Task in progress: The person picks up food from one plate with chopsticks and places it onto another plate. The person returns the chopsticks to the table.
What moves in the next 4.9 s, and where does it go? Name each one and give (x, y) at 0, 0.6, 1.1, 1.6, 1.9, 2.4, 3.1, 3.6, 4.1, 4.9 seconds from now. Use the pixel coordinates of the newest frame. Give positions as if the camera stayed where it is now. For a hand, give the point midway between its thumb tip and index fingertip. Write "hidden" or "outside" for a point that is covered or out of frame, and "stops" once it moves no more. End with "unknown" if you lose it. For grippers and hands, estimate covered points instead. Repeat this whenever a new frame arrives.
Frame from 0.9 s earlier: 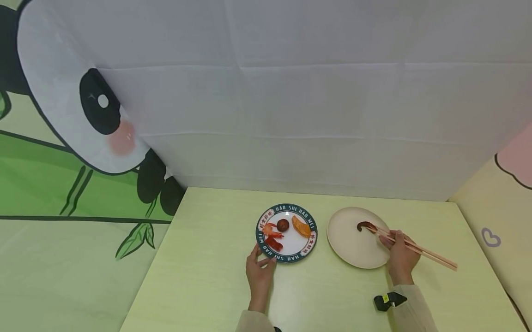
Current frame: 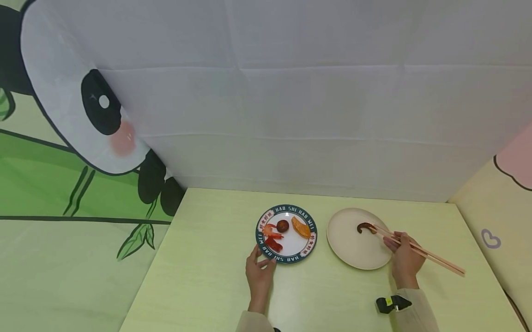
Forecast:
wooden chopsticks: (417, 250) (419, 248) (410, 246) (401, 246) (395, 247) (385, 248) (377, 248) (371, 250) (365, 250) (358, 251)
right hand: (390, 230) (388, 225) (378, 224) (371, 226) (365, 227) (355, 228) (348, 232) (342, 233) (337, 234) (332, 235)

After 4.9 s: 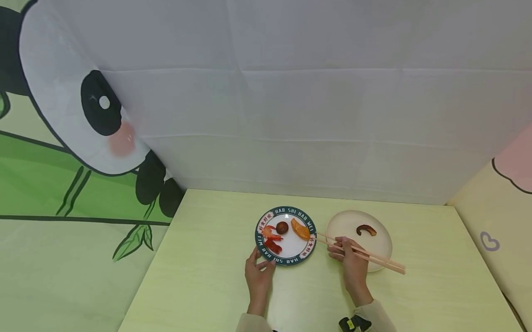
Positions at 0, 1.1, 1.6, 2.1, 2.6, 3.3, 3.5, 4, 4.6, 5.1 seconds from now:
wooden chopsticks: (358, 253) (351, 255) (347, 256) (344, 257) (338, 257) (334, 257) stops
right hand: (332, 236) (328, 238) (325, 239) (321, 239) (315, 240) (312, 240) stops

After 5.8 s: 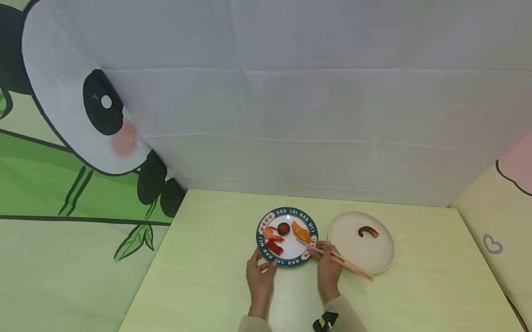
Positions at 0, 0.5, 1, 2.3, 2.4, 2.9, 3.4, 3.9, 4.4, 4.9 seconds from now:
wooden chopsticks: (335, 256) (335, 256) (337, 256) (340, 257) (341, 257) (343, 256) (346, 257) (349, 256) (353, 255) (359, 255)
orange food wedge: (301, 232) (301, 232) (300, 234) (302, 235) (302, 235) (304, 234) (305, 233) (307, 232) (309, 231) (314, 230)
right hand: (315, 239) (314, 240) (316, 240) (319, 240) (320, 240) (323, 239) (325, 239) (327, 237) (330, 237) (335, 237)

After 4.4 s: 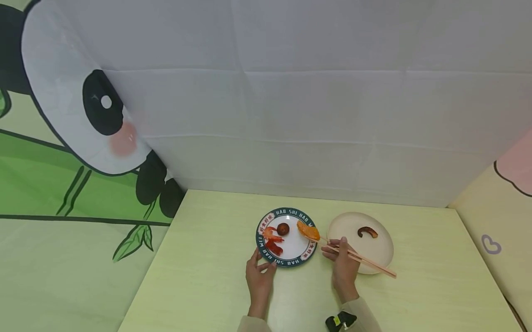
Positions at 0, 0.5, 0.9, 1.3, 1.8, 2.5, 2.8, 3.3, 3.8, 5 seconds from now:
wooden chopsticks: (352, 255) (358, 256) (362, 256) (367, 257) (374, 259) (381, 261) (383, 262) (387, 264) (390, 265) (396, 269)
orange food wedge: (308, 231) (313, 231) (316, 230) (321, 230) (327, 230) (334, 230) (337, 231) (339, 232) (342, 233) (348, 237)
right hand: (329, 237) (334, 237) (338, 237) (343, 238) (349, 238) (357, 240) (359, 241) (362, 242) (364, 243) (370, 247)

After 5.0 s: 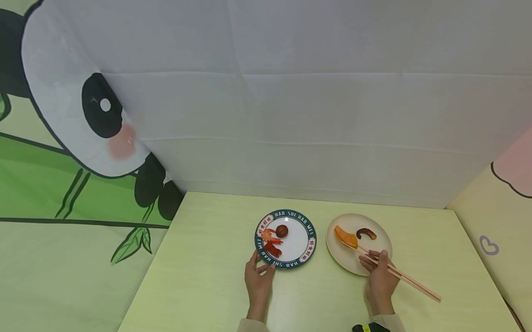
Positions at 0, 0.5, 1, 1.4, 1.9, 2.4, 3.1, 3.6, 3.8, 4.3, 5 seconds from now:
wooden chopsticks: (394, 270) (396, 272) (398, 274) (403, 276) (406, 278) (411, 282) (416, 285) stops
orange food wedge: (347, 238) (349, 239) (351, 239) (354, 241) (357, 243) (360, 245) (365, 247) stops
right hand: (368, 248) (370, 249) (373, 250) (376, 251) (379, 253) (384, 256) (389, 258) stops

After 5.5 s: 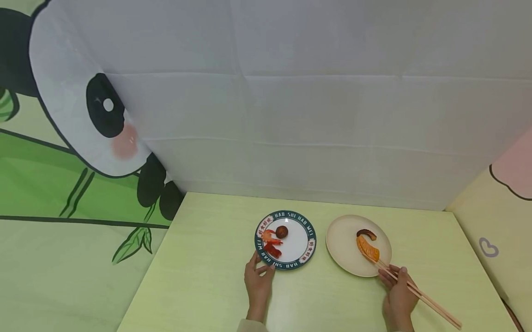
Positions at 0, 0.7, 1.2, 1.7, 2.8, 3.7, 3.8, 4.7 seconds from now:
wooden chopsticks: (416, 291) (418, 293) (420, 293) (419, 289) (393, 274) (373, 267) (370, 266) (349, 261)
right hand: (389, 262) (392, 264) (395, 263) (393, 259) (367, 250) (345, 244) (342, 244) (322, 241)

